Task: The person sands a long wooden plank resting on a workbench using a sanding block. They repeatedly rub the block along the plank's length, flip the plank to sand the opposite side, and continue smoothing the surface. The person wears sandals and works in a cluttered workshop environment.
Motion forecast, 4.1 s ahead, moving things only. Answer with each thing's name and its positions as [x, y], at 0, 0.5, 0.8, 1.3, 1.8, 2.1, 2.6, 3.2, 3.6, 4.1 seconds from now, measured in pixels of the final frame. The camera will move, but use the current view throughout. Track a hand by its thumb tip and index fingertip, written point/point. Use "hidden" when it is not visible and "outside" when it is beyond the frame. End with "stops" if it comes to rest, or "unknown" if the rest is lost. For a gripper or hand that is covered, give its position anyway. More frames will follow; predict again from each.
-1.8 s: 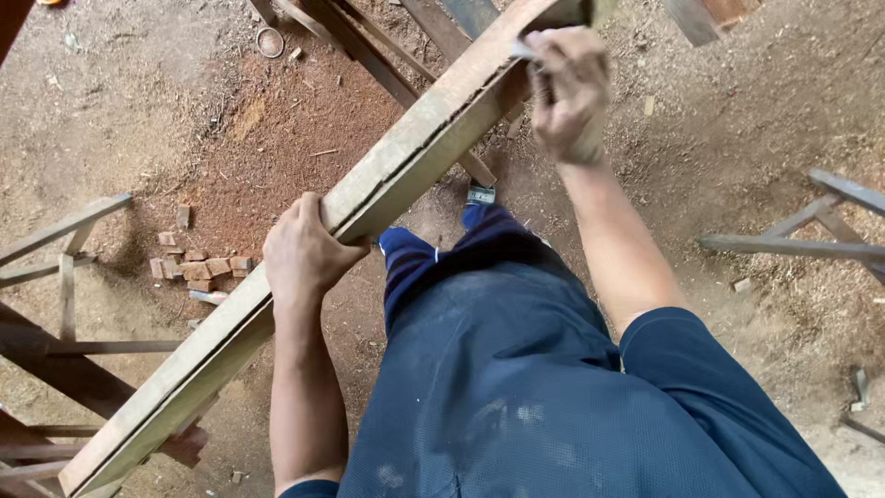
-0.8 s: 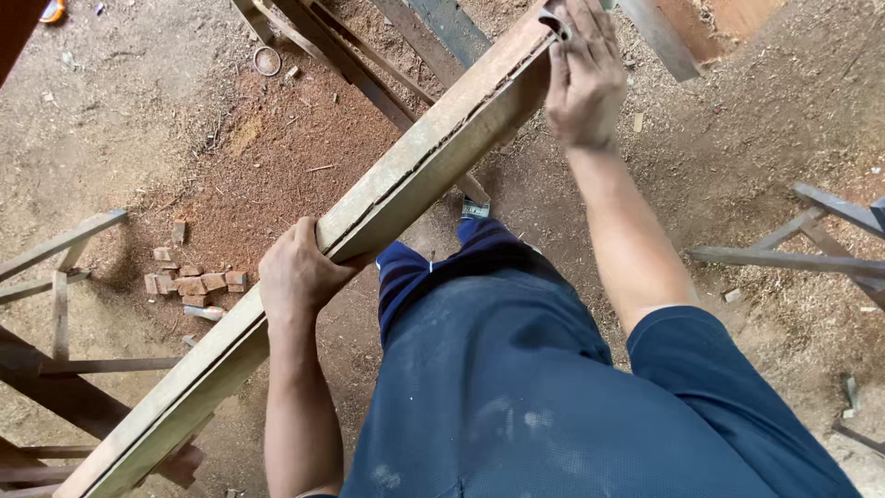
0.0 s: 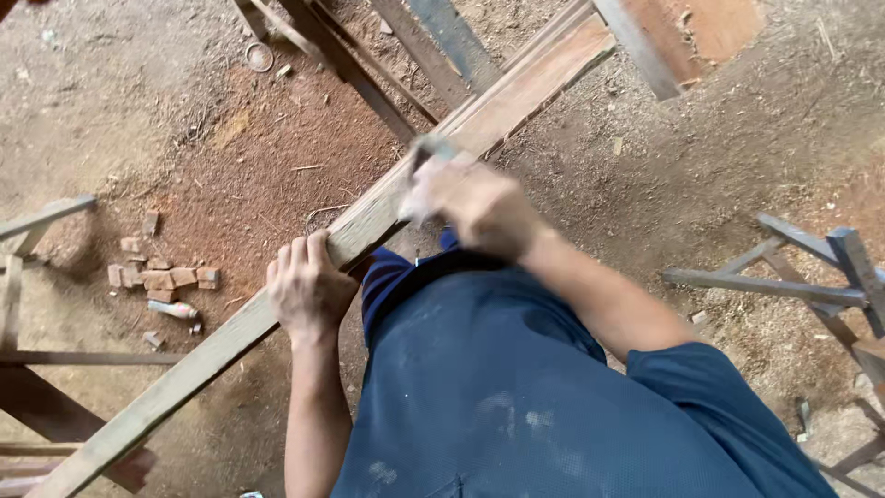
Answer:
long wooden plank: [353, 232] [349, 237] [345, 237] [350, 232] [358, 215] [325, 248] [324, 244] [302, 248] [365, 227] [303, 294]
folded sandpaper block: [425, 177] [577, 52] [506, 102] [465, 122] [372, 190] [403, 139] [301, 195] [411, 253] [433, 246] [393, 235]
left hand: [321, 245]/[320, 240] [324, 243]/[323, 235] [324, 241]/[322, 236] [369, 260]/[319, 213] [279, 335]/[203, 312] [254, 349]/[229, 343] [221, 381]/[180, 395] [298, 283]/[264, 241] [329, 277]/[300, 254] [293, 351]/[257, 306]
right hand: [501, 124]/[488, 108] [552, 73]/[534, 55] [510, 118]/[499, 110] [457, 145]/[434, 147] [392, 212]/[376, 203] [396, 163]/[389, 148] [316, 244]/[310, 229] [405, 257]/[396, 248] [435, 200]/[411, 214] [370, 244]/[402, 250]

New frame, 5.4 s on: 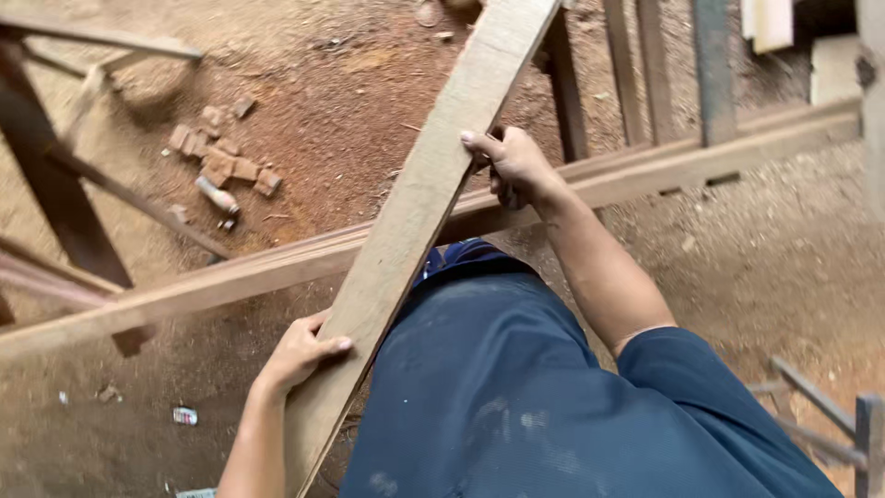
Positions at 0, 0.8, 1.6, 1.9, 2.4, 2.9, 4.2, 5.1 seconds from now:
long wooden plank: [408, 221] [490, 221] [484, 217] [479, 214] [462, 212] [439, 222] [449, 217] [446, 217]
folded sandpaper block: [495, 169] [639, 237] [681, 225] [697, 178] [669, 175] [546, 199] [648, 168] [502, 228]
left hand: [354, 344]/[346, 305] [421, 290]/[392, 214] [427, 279]/[441, 211] [437, 275]/[437, 200] [438, 267]/[436, 187] [437, 267]/[425, 187] [437, 266]/[427, 185] [447, 263]/[434, 179]
right hand: [468, 131]/[479, 154] [680, 172]/[650, 197] [668, 205]/[667, 207] [703, 173]/[748, 139] [732, 173]/[701, 162] [526, 208]/[523, 194] [592, 178]/[587, 175] [551, 233]/[547, 203]

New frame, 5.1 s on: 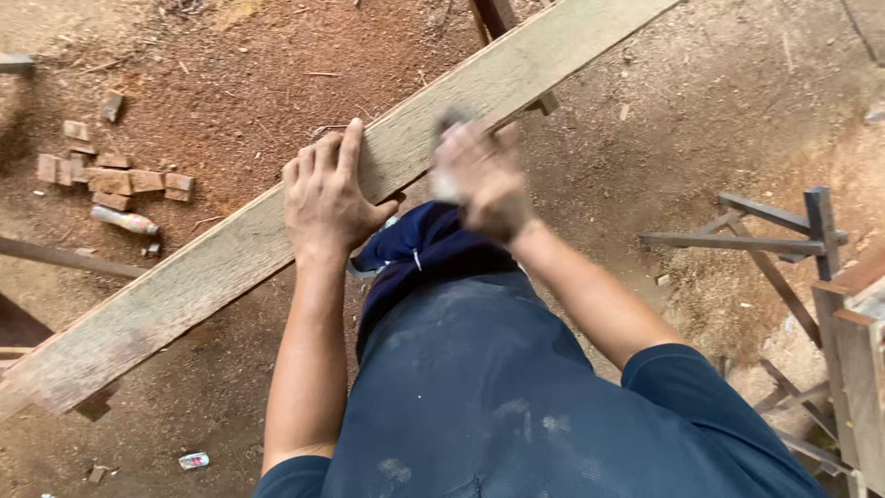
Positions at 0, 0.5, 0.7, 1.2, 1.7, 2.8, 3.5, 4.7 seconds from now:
long wooden plank: [387, 155] [395, 157] [405, 156] [421, 157] [443, 150] [418, 167] [435, 180] [443, 179]
folded sandpaper block: [451, 152] [457, 161] [601, 62] [612, 54] [557, 119] [575, 69] [654, 77] [720, 1]
left hand: [406, 205]/[359, 115] [414, 204]/[364, 119] [421, 211]/[375, 124] [430, 212]/[385, 126] [426, 223]/[393, 121] [541, 151]/[528, 59] [590, 142]/[596, 52] [601, 145]/[592, 54]
right hand: [503, 140]/[488, 108] [482, 170]/[464, 153] [559, 95]/[557, 68] [596, 81]/[584, 70] [594, 100]/[574, 106] [597, 83]/[572, 76] [681, 78]/[649, 64] [688, 32]/[677, 16]

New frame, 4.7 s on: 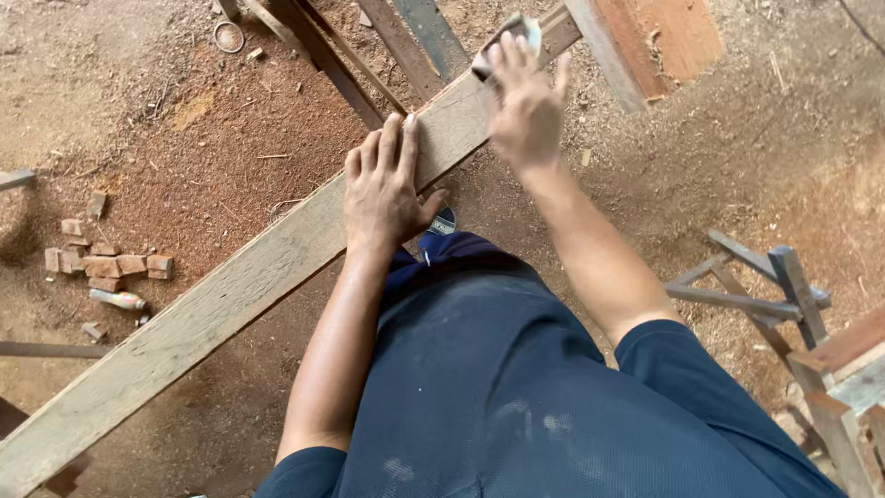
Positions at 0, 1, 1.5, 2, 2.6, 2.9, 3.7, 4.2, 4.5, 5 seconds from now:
long wooden plank: [283, 259] [284, 245] [282, 251] [269, 263] [264, 291] [249, 324] [260, 313] [271, 300] [280, 275] [287, 268]
folded sandpaper block: [506, 47] [529, 50] [461, 137] [430, 153] [350, 205] [272, 285] [243, 310] [124, 420] [250, 327] [232, 341]
left hand: [448, 194]/[406, 117] [443, 194]/[411, 116] [439, 197]/[412, 116] [430, 182]/[433, 139] [348, 234]/[338, 200] [288, 286]/[271, 260] [256, 320]/[242, 292] [141, 411]/[116, 390] [257, 341]/[246, 313] [227, 356]/[213, 329]
right hand: [484, 82]/[477, 66] [504, 86]/[481, 74] [477, 137]/[465, 139] [462, 143]/[455, 126] [411, 106]/[413, 87] [420, 124]/[422, 104] [374, 160]/[364, 135] [342, 195]/[339, 167] [286, 224]/[286, 203] [285, 249]/[265, 210]

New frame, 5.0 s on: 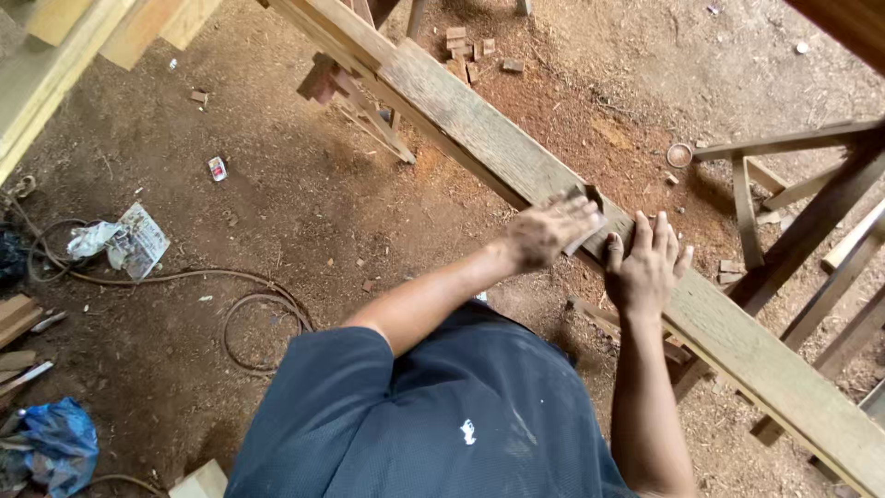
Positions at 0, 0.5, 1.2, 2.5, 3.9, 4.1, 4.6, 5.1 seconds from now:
long wooden plank: [636, 252] [666, 274] [671, 273] [664, 224] [659, 215] stops
folded sandpaper block: [585, 217] [549, 191] [601, 208] [459, 79] [442, 97] [501, 156] [476, 126] [485, 129]
left hand: [568, 213]/[596, 201] [544, 194]/[571, 182] [599, 214]/[599, 211] [484, 91]/[495, 84] [466, 126]/[461, 94] [501, 168]/[499, 135] [478, 134]/[462, 107] [485, 146]/[485, 115]
right hand: [618, 236]/[649, 215] [625, 234]/[644, 215] [620, 235]/[651, 205] [559, 215]/[619, 154] [557, 208]/[616, 143] stops

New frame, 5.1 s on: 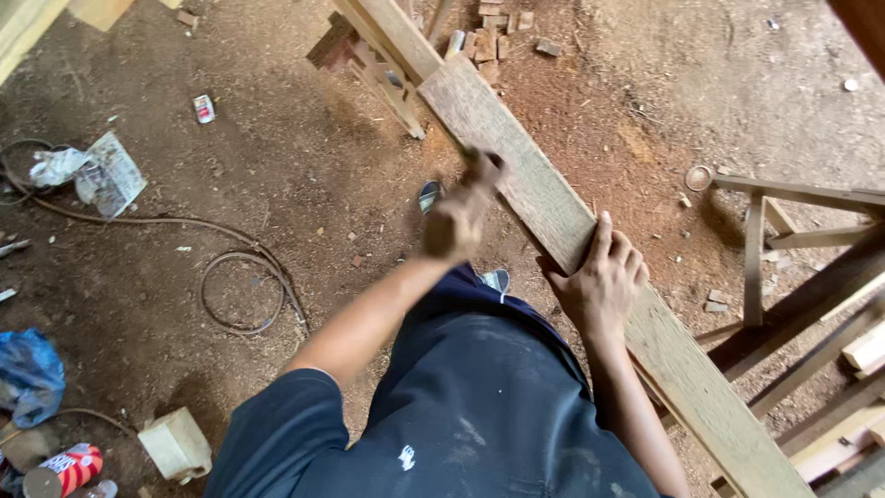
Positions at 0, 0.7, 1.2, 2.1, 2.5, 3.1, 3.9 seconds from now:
long wooden plank: [636, 304] [647, 316] [649, 312] [650, 317] [649, 319] [665, 326] [700, 358]
folded sandpaper block: [484, 172] [513, 148] [553, 185] [536, 150] [567, 206] [601, 235] [611, 273]
left hand: [480, 187]/[487, 157] [519, 191]/[530, 157] [547, 170]/[556, 165] [526, 152]/[541, 157] [544, 206]/[562, 203] [576, 265]/[602, 233] [578, 177]/[589, 160]
right hand: [539, 266]/[611, 216] [545, 259]/[621, 213] [545, 260]/[621, 213] [545, 261]/[617, 215] [545, 260]/[615, 215] [580, 272]/[646, 227] [597, 291]/[599, 273]

